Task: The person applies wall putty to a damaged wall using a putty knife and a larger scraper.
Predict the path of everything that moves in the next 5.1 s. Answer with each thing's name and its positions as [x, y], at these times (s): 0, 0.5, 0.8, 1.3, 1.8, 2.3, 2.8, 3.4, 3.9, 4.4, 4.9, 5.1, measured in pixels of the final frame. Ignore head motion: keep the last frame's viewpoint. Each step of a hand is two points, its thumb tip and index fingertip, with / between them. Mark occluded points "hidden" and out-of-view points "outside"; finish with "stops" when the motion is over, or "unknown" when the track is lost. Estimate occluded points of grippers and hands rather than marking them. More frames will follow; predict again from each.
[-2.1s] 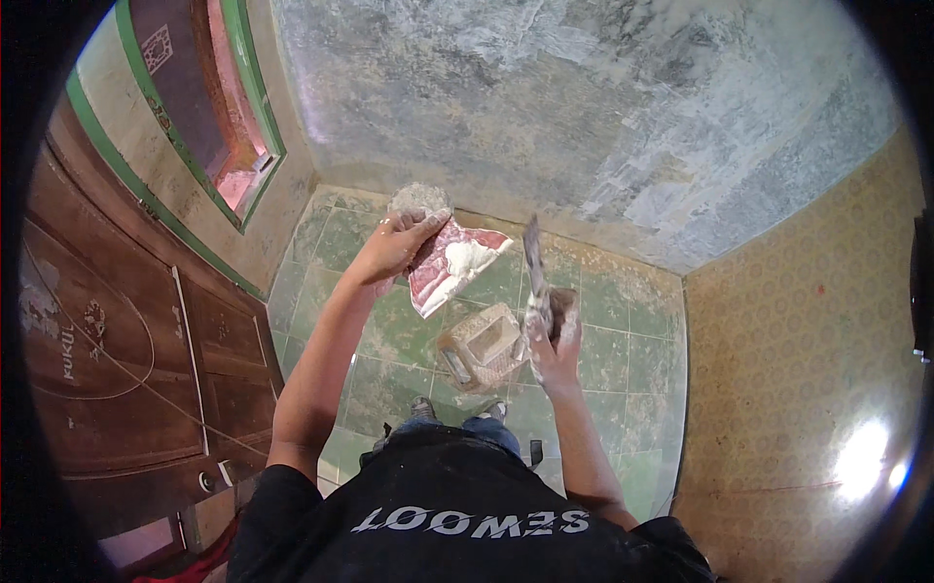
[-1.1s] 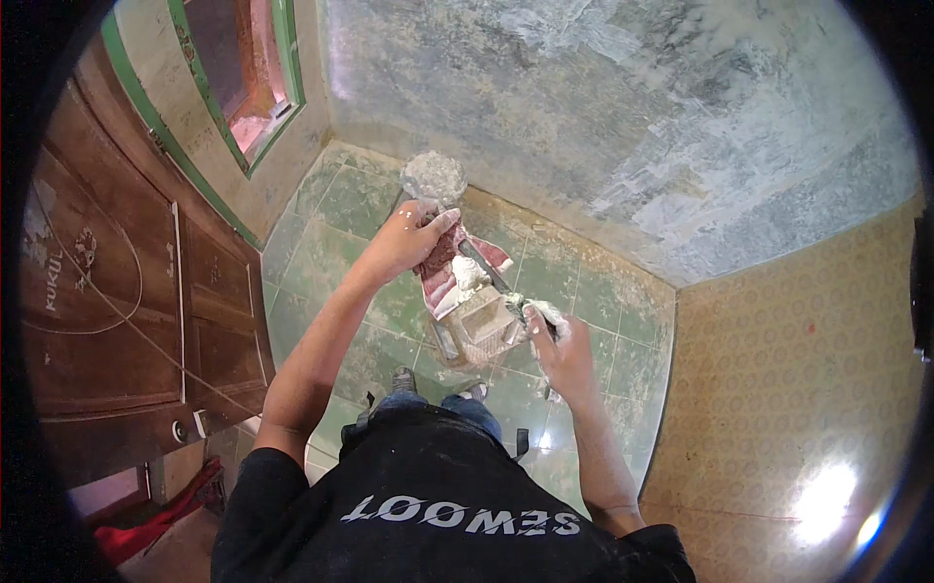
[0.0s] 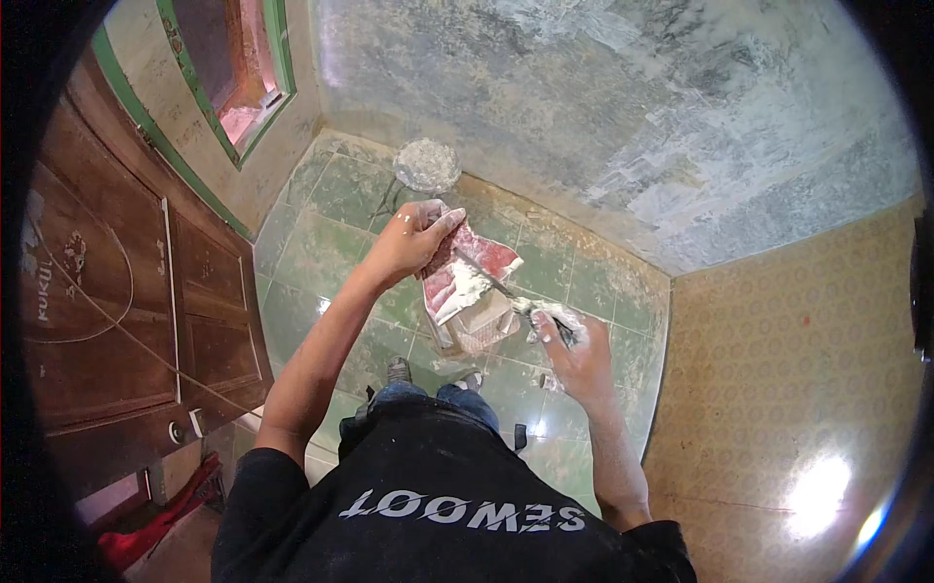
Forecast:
wide red plastic scraper: [461, 268] [461, 279] [457, 274] [460, 272] [462, 271] [462, 272] [469, 254] [459, 256] [463, 278] [450, 274] [444, 257] [461, 263]
metal putty knife: [520, 303] [516, 317] [519, 317] [518, 305] [522, 309] [541, 309] [547, 293] [532, 317] [515, 329] [544, 319] [525, 339] [511, 326]
left hand: [462, 216]/[450, 239] [461, 222]/[452, 246] [459, 221]/[448, 247] [460, 222]/[452, 249] [448, 217]/[445, 236] [441, 222]/[441, 246] [463, 222]/[476, 238] [456, 236]/[462, 248] [459, 230]/[455, 247] [443, 231]/[441, 250] [447, 218]/[455, 234] [449, 217]/[450, 235]
right hand: [541, 319]/[539, 319] [539, 328]/[538, 327] [539, 336]/[542, 330] [536, 331]/[542, 312] [543, 328]/[544, 321] [555, 322]/[547, 316] [564, 310]/[544, 315] [530, 338]/[541, 329] [542, 333]/[524, 345] [560, 339]/[547, 340] [526, 351]/[526, 350] [539, 338]/[523, 350]

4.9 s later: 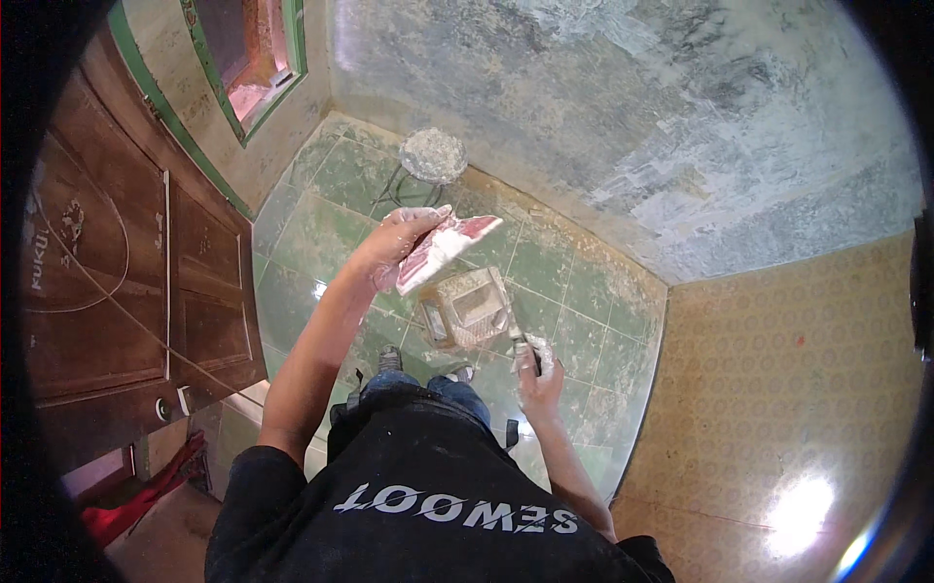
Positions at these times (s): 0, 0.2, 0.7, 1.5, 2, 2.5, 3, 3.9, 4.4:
wide red plastic scraper: [442, 248] [459, 255] [450, 254] [456, 249] [447, 283] [445, 290] [448, 299] [453, 309] [454, 310]
metal putty knife: [518, 337] [505, 323] [524, 313] [530, 297] [495, 318] [497, 326] [497, 338] [513, 336] [503, 360]
left hand: [448, 209]/[455, 226] [450, 208]/[450, 227] [443, 214]/[441, 231] [425, 209]/[428, 228] [426, 237]/[423, 252] [429, 241]/[424, 259] [438, 249]/[435, 265] [443, 254]/[437, 271] [444, 257]/[441, 270]
right hand: [519, 349]/[519, 349] [532, 337]/[515, 348] [531, 338]/[533, 323] [544, 325]/[533, 329] [511, 341]/[517, 326] [515, 350]/[520, 335] [516, 358]/[522, 341] [524, 364]/[528, 352] [519, 381]/[523, 367]

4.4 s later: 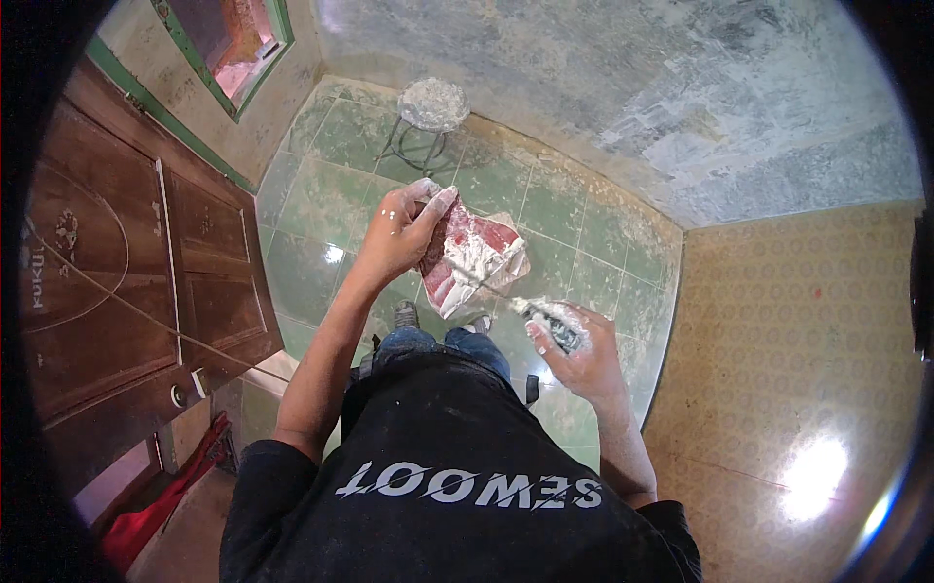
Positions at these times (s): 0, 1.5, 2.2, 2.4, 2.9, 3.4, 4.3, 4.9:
metal putty knife: [518, 305] [516, 290] [503, 298] [538, 268] [541, 270] [526, 281] [515, 298] [508, 283]
right hand: [536, 327]/[540, 311] [536, 313]/[544, 294] [526, 319]/[533, 299] [544, 298]/[553, 279] [550, 299]/[554, 287] [535, 311]/[541, 294] [534, 336]/[540, 307] [527, 323]/[532, 297]

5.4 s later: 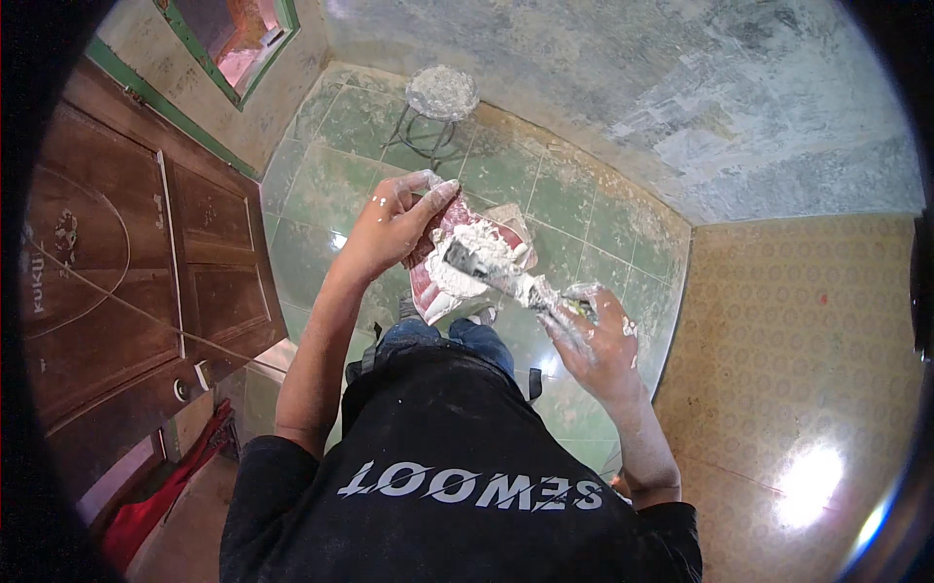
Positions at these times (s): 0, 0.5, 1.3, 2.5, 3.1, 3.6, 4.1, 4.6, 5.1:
wide red plastic scraper: [457, 257] [467, 257] [472, 194] [470, 224] [469, 219] [478, 239] [525, 270] [543, 276] [551, 281]
metal putty knife: [525, 289] [526, 294] [536, 295] [526, 274] [517, 286] [547, 267] [588, 301] [603, 308] [619, 307]
left hand: [452, 186]/[449, 206] [468, 186]/[459, 209] [466, 131]/[461, 149] [452, 174]/[449, 197] [445, 172]/[443, 190] [447, 193]/[447, 202] [504, 229]/[488, 226] [522, 235]/[515, 240] [531, 243]/[521, 240]
right hand: [547, 328]/[551, 306] [552, 331]/[556, 302] [556, 312]/[544, 320] [535, 299]/[537, 285] [536, 305]/[539, 289] [561, 293]/[562, 277] [600, 319]/[600, 304] [615, 325]/[617, 309] [624, 331]/[626, 314]

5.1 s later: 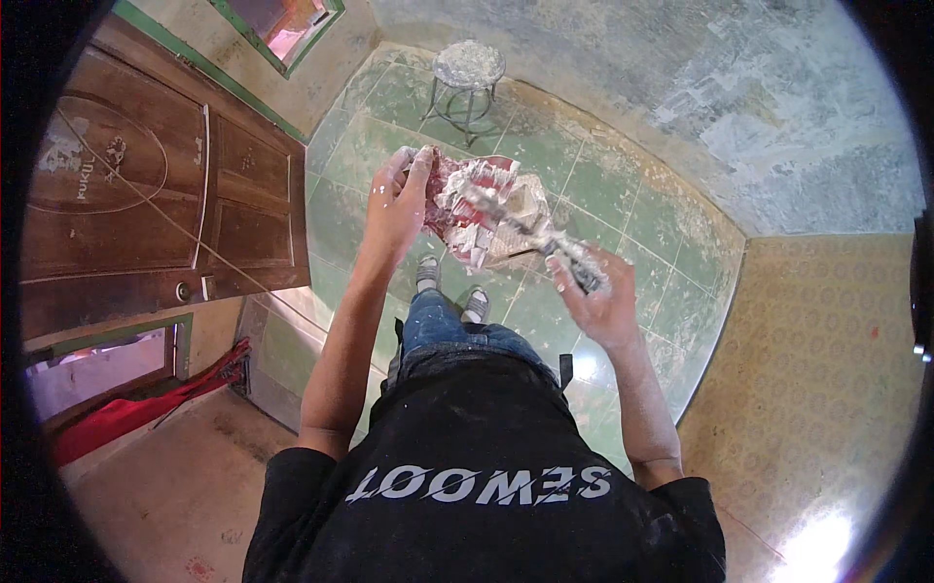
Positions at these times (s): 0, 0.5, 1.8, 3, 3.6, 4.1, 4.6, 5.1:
wide red plastic scraper: [464, 201] [456, 202] [445, 243] [439, 207] [450, 215] [438, 216] [359, 179] [320, 190]
metal putty knife: [544, 239] [520, 253] [508, 279] [559, 243] [552, 253] [513, 244] [506, 180] [400, 164]
left hand: [430, 153]/[435, 158] [413, 171]/[408, 174] [416, 193]/[431, 200] [412, 170]/[423, 179] [425, 180]/[437, 181] [413, 168]/[425, 175] [333, 130]/[344, 148] [319, 122]/[325, 152]
right hand: [550, 271]/[558, 251] [539, 274]/[542, 255] [528, 305]/[527, 284] [576, 256]/[559, 260] [571, 261]/[559, 263] [536, 244]/[516, 245] [515, 205]/[520, 191] [415, 168]/[441, 162]

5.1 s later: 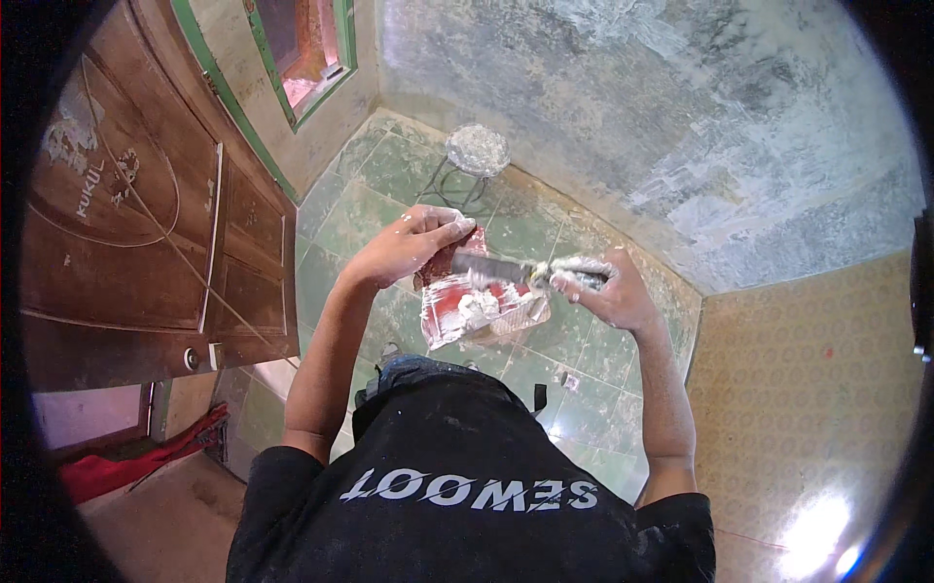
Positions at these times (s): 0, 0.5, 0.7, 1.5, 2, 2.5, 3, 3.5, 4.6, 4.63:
wide red plastic scraper: [464, 289] [464, 284] [476, 272] [494, 246] [500, 240] [493, 252] [493, 277] [469, 265] [478, 262] [476, 261]
metal putty knife: [536, 274] [530, 279] [562, 257] [523, 274] [538, 260] [543, 274] [540, 281] [554, 300] [530, 311] [530, 313]
left hand: [473, 223]/[465, 251] [475, 230]/[466, 254] [476, 214]/[467, 244] [477, 252]/[472, 249] [479, 251]/[485, 250] [471, 253]/[476, 258] [465, 255]/[471, 256] [445, 237]/[456, 243] [471, 226]/[483, 233] [468, 224]/[480, 231]
right hand: [561, 283]/[565, 276] [562, 282]/[562, 261] [581, 273]/[585, 257] [530, 301]/[532, 299] [546, 294]/[552, 275] [552, 309]/[557, 291] [551, 308]/[560, 280] [563, 324]/[572, 301] [553, 315]/[528, 319] [551, 316]/[531, 320]

